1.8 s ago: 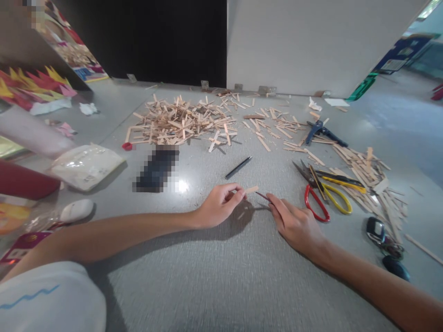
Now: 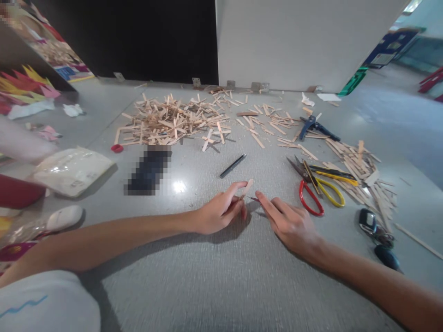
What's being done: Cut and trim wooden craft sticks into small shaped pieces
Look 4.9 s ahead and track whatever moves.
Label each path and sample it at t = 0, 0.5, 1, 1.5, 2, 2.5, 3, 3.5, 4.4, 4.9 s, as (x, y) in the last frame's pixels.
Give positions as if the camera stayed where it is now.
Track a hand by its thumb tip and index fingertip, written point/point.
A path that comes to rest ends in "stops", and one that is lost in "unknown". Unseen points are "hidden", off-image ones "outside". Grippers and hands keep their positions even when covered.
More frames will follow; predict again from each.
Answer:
wooden craft stick: (245, 193) (244, 194) (248, 189) stops
slim red-handled pointed carving tool: (262, 202) (259, 204) (264, 195) (260, 192) stops
left hand: (247, 205)/(251, 191) (247, 207)/(254, 187) (247, 203)/(256, 189) (247, 204)/(254, 187) (245, 204)/(254, 182) stops
right hand: (270, 208)/(254, 193) (274, 210)/(255, 198) (274, 199)/(263, 197) (270, 197)/(262, 199) (270, 195)/(263, 197) (269, 193)/(262, 196) (270, 198)/(262, 200) (268, 196)/(260, 198) (269, 197)/(260, 198) (272, 198)/(262, 198)

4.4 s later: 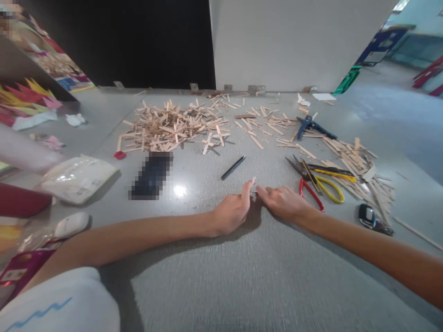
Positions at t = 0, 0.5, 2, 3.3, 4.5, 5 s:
left hand: (241, 208)/(254, 181) (241, 208)/(253, 181) (239, 207)/(254, 182) (246, 201)/(257, 178) (241, 206)/(254, 185) (245, 202)/(252, 177)
right hand: (270, 196)/(261, 198) (272, 197)/(262, 198) (272, 198)/(262, 199) (279, 200)/(271, 202) (281, 205)/(271, 211) (270, 196)/(263, 202)

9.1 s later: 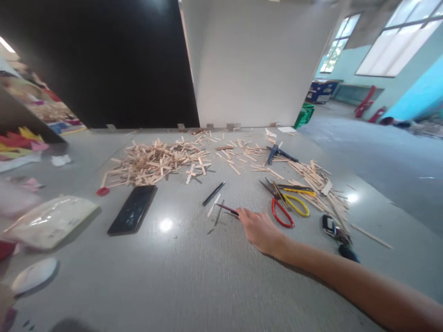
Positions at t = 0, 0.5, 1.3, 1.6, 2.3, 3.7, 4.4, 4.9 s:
wooden craft stick: (214, 205) (217, 204) (217, 204) (224, 196) (259, 172) (229, 209) (239, 184) (227, 194)
slim red-handled pointed carving tool: (234, 212) (236, 211) (236, 211) (243, 206) (275, 186) (240, 212) (264, 186) (251, 195)
right hand: (250, 221)/(238, 216) (248, 220)/(237, 216) (245, 218)/(239, 216) (252, 216)/(245, 213) (282, 195)/(276, 191) (249, 220)/(238, 214) unknown

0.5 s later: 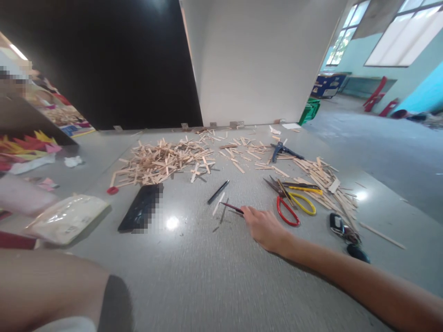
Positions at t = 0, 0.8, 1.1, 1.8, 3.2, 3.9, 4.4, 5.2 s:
wooden craft stick: (219, 204) (219, 204) (226, 195) (260, 171) (231, 208) (240, 183) (228, 193) (225, 176)
slim red-handled pointed carving tool: (238, 210) (238, 210) (245, 205) (276, 184) (242, 211) (266, 184) (253, 194) (244, 189)
right hand: (250, 218)/(240, 215) (247, 216)/(241, 215) (255, 214)/(248, 211) (284, 193)/(278, 189) (251, 219)/(241, 213) unknown

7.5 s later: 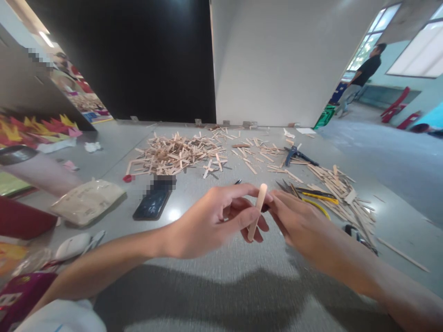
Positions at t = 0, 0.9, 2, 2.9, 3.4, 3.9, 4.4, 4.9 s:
wooden craft stick: (257, 213) (256, 219) (259, 230) (247, 196) (251, 197) (254, 189) (225, 156) (246, 188)
slim red-handled pointed carving tool: (266, 207) (264, 214) (263, 218) (278, 207) (277, 213) (275, 219) (270, 208) (303, 195)
left hand: (266, 209)/(271, 213) (261, 213)/(264, 226) (255, 211)/(262, 207) (265, 208)/(264, 187) (261, 211)/(265, 191) (248, 204)/(262, 191) (228, 179)/(230, 154) (255, 200)/(256, 194)
right hand: (284, 223)/(260, 222) (284, 227)/(263, 229) (285, 231)/(258, 231) (304, 226)/(278, 204) unknown

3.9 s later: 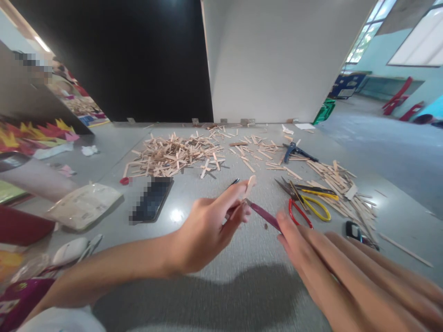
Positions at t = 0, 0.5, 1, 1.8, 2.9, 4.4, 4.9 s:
wooden craft stick: (248, 189) (219, 156) (240, 188) (245, 197) (243, 214) (231, 192) (233, 194)
slim red-handled pointed carving tool: (270, 219) (266, 208) (299, 193) (293, 194) (283, 233) (250, 203) (247, 207)
left hand: (242, 205)/(257, 191) (223, 179)/(225, 153) (249, 201)/(250, 194) (247, 212)/(252, 207) (240, 220)/(234, 222) (234, 198)/(228, 226) (235, 197)/(236, 220)
right hand: (301, 250)/(276, 226) (277, 216)/(271, 219) (296, 203)/(295, 211) (298, 206)/(290, 212) (263, 230)/(263, 213) (266, 211)/(251, 195) (268, 214)/(248, 194)

